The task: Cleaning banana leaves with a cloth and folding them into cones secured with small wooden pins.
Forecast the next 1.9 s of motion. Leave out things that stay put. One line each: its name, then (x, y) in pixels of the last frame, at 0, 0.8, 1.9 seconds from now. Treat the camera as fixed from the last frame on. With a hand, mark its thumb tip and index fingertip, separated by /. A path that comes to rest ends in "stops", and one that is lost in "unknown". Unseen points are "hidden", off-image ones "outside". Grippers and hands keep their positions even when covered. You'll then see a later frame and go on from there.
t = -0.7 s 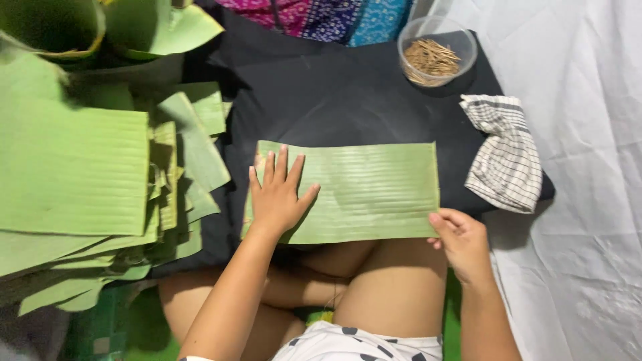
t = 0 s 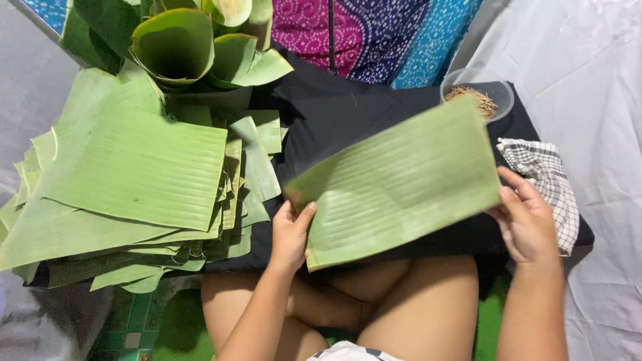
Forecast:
rectangular banana leaf piece: (393, 183) (382, 193) (360, 198)
left hand: (311, 208)/(312, 199) (322, 219)/(324, 206) (331, 225)/(329, 223)
right hand: (503, 193)/(500, 172) (391, 262)/(383, 244) (465, 215)/(463, 212)

